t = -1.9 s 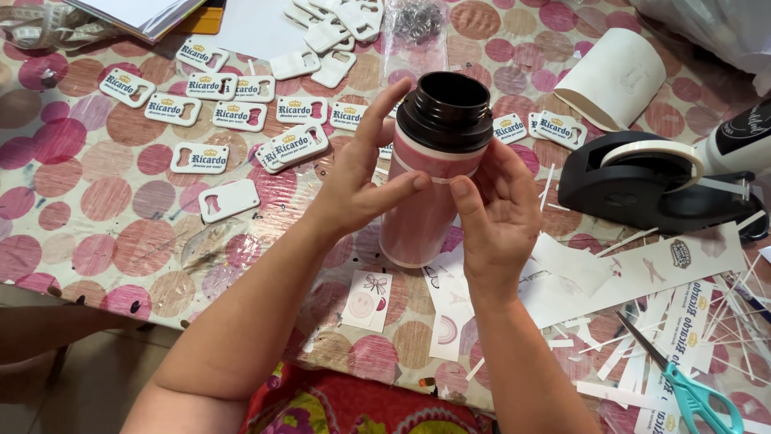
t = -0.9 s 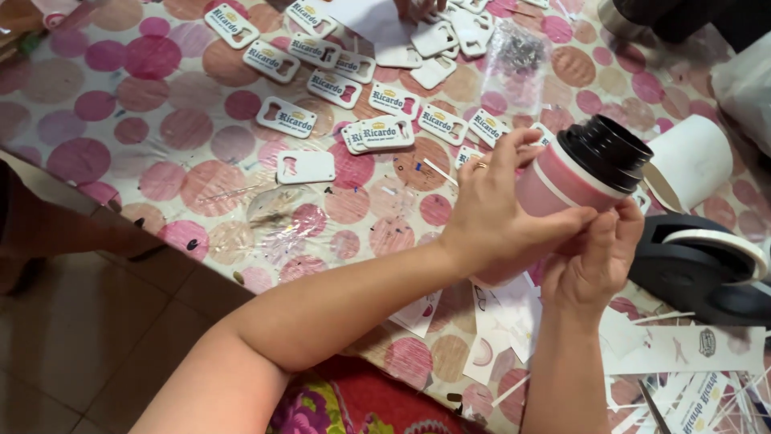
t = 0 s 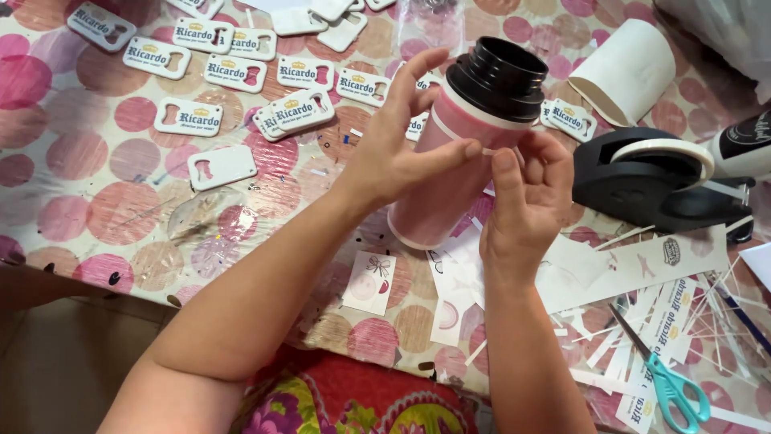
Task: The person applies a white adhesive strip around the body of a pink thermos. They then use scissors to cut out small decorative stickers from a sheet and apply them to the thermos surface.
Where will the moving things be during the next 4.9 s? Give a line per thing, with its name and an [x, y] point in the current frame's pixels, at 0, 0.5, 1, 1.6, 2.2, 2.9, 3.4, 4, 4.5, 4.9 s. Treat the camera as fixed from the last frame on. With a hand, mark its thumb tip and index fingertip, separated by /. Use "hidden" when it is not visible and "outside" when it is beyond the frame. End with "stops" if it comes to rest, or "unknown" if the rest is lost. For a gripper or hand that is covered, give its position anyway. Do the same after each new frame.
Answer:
pink thermos with black neck: [460, 151] [464, 153] [466, 154] [466, 155] [464, 155] [524, 165] outside outside outside [661, 249]
thin white adhesive strip: [459, 139] [460, 140] [461, 143] [459, 150] [457, 153] [520, 176] outside outside outside [687, 223]
left hand: [474, 148]/[448, 54] [476, 150]/[449, 56] [478, 155]/[455, 54] [477, 160]/[455, 52] [475, 166]/[452, 41] [529, 176]/[529, 22] outside outside outside [700, 201]/[740, 103]
right hand: [509, 156]/[529, 139] [508, 157]/[531, 141] [508, 158]/[532, 142] [504, 163]/[531, 144] [498, 167]/[524, 148] outside [736, 198]/[732, 190] [759, 205]/[753, 208] outside outside

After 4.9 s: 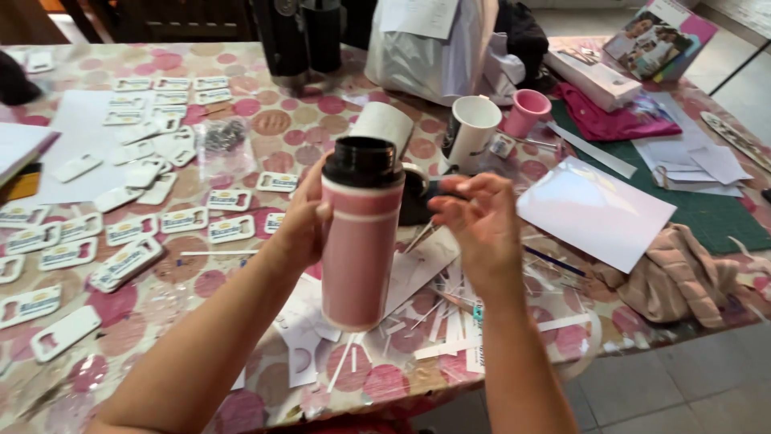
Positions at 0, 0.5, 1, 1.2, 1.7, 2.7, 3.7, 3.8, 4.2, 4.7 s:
pink thermos with black neck: [359, 239] [290, 296] [209, 346] [198, 351] [197, 318] [208, 309] [230, 316] [229, 307] [228, 313] [218, 308]
thin white adhesive strip: [361, 217] [289, 275] [205, 314] [195, 318] [202, 301] [200, 310] [227, 322] [224, 311] [226, 319] [219, 294]
left hand: [339, 203]/[350, 143] [248, 267]/[281, 206] [200, 291]/[239, 230] [186, 295]/[230, 235] [173, 310]/[164, 229] [220, 304]/[138, 262] [237, 325]/[158, 267] [235, 324]/[157, 264] [230, 331]/[157, 260] [214, 296]/[157, 234]
right hand: [452, 202]/[469, 188] [327, 255]/[363, 212] [248, 321]/[282, 278] [242, 323]/[273, 279] [258, 305]/[255, 302] [220, 300]/[224, 299] [257, 304]/[279, 310] [257, 301]/[279, 303] [249, 305]/[273, 291] [230, 338]/[266, 285]

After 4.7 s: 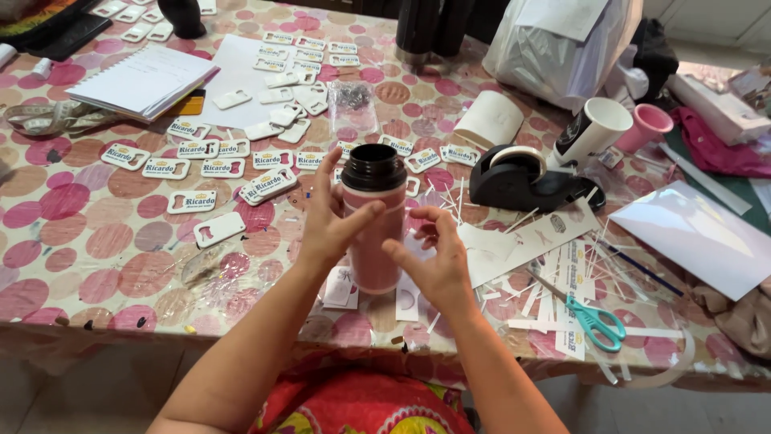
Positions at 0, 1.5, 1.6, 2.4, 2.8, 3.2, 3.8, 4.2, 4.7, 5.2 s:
pink thermos with black neck: [375, 222] [359, 229] [359, 230] [350, 231] [344, 233] [344, 234] [321, 241] [309, 249] [311, 255] [291, 261]
thin white adhesive strip: [378, 211] [364, 209] [365, 209] [350, 214] [349, 216] [347, 218] [317, 225] [308, 241] [313, 252] [285, 251]
left hand: [380, 210]/[339, 151] [351, 205]/[336, 148] [351, 207]/[336, 148] [323, 190]/[322, 154] [333, 219]/[314, 157] [329, 218]/[313, 157] [293, 230]/[282, 176] [294, 247]/[271, 196] [298, 258]/[275, 207] [230, 214]/[239, 214]
right hand: [383, 248]/[413, 214] [375, 217]/[374, 203] [375, 217]/[374, 204] [363, 229]/[382, 201] [350, 235]/[368, 205] [348, 237]/[370, 203] [328, 261]/[351, 223] [313, 266]/[327, 231] [314, 268]/[329, 231] [307, 293]/[311, 260]

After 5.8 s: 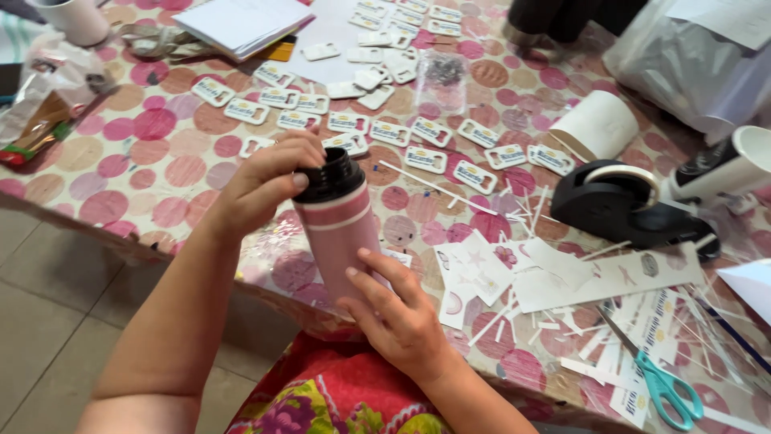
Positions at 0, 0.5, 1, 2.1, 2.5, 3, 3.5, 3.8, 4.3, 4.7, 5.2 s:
pink thermos with black neck: [341, 235] [392, 242] [400, 256] [415, 167] [409, 166] [403, 163] [403, 163] [403, 163] [395, 160] [376, 140] [380, 142]
thin white adhesive strip: [337, 223] [401, 224] [413, 233] [432, 170] [420, 170] [405, 170] [405, 170] [405, 170] [401, 157] [370, 125] [375, 130]
left hand: [305, 180]/[315, 180] [383, 151]/[401, 158] [404, 162]/[416, 165] [438, 143]/[443, 130] [464, 163]/[463, 126] [623, 209]/[659, 191] [637, 203]/[658, 193] [637, 231]/[694, 212] [418, 127]/[443, 97] [367, 65]/[384, 54] [372, 65]/[390, 42]
right hand: [348, 301]/[355, 274] [449, 293]/[476, 240] [440, 302]/[474, 245] [701, 220]/[733, 189] [703, 199]/[698, 194] [701, 205]/[704, 207] [699, 209]/[696, 214] [724, 233]/[718, 227] [551, 208]/[553, 209] [419, 146]/[420, 149] [388, 119]/[389, 128]

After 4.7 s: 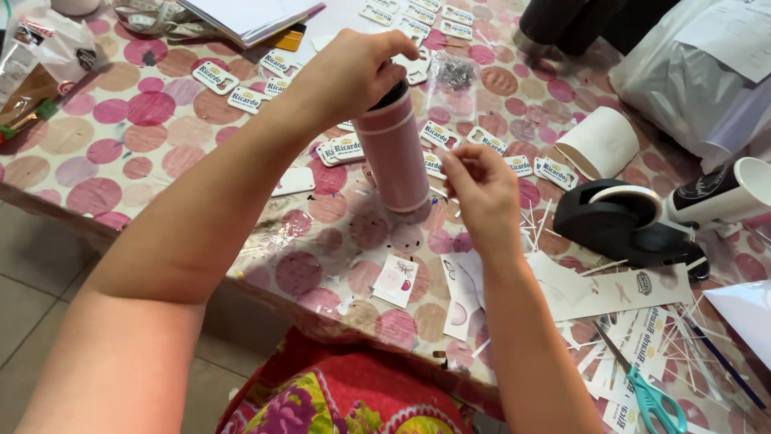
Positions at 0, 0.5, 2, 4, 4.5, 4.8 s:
pink thermos with black neck: [393, 145] [395, 146] [414, 148] hidden [398, 144] [398, 144]
thin white adhesive strip: [388, 129] [391, 134] [416, 130] hidden [399, 153] [399, 153]
left hand: [397, 69]/[415, 59] [401, 69]/[421, 47] [458, 64]/[471, 46] unknown
right hand: [445, 159]/[446, 162] [413, 127]/[412, 135] [389, 190]/[438, 144] [607, 394]/[648, 365] [609, 404]/[645, 378] [591, 397]/[620, 369]

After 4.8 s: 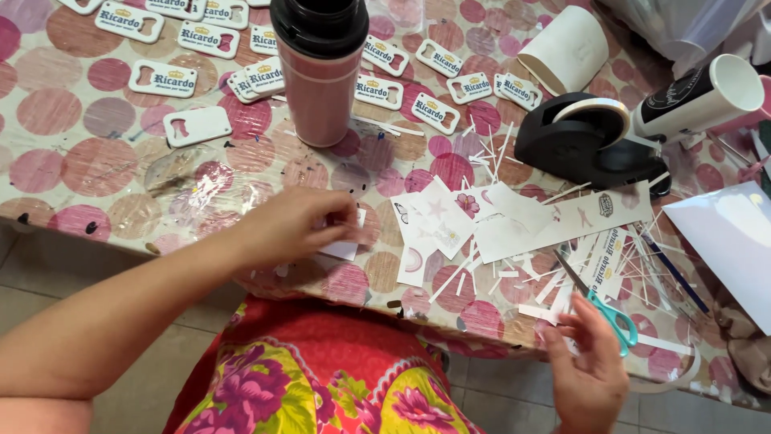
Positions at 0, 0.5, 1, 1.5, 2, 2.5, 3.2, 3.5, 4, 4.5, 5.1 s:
small sticker with pale pink circle: [343, 227] [453, 260] [491, 245] [479, 235] [480, 230] [415, 186] [414, 181] stops
cherry sticker: [345, 241] [345, 241] [345, 241] [345, 241] [345, 241] [345, 241] [345, 241] [345, 241] [342, 225] [476, 197] [480, 234]
teal-handled scissors: [598, 304] [598, 304] [598, 304] [598, 304] [595, 297] [596, 301] [589, 299] [588, 303] [588, 310] [519, 308] [481, 299]
left hand: [349, 234]/[346, 231] [448, 244]/[465, 257] [492, 222]/[496, 231] [472, 249]/[481, 232] [469, 244]/[470, 228] [415, 185]/[410, 179] [423, 249]/[427, 193] [419, 230]/[432, 185] [337, 235]/[354, 185] [486, 204]/[481, 205] [489, 237]/[480, 241]
right hand: [546, 330]/[575, 299] [476, 276]/[488, 250] [504, 263]/[525, 251] [513, 270]/[530, 257] [605, 323]/[610, 313] [613, 327]/[619, 318] [598, 327]/[611, 316] [591, 329]/[602, 317] [580, 324]/[589, 314] [506, 343]/[489, 321] [472, 323]/[452, 338]

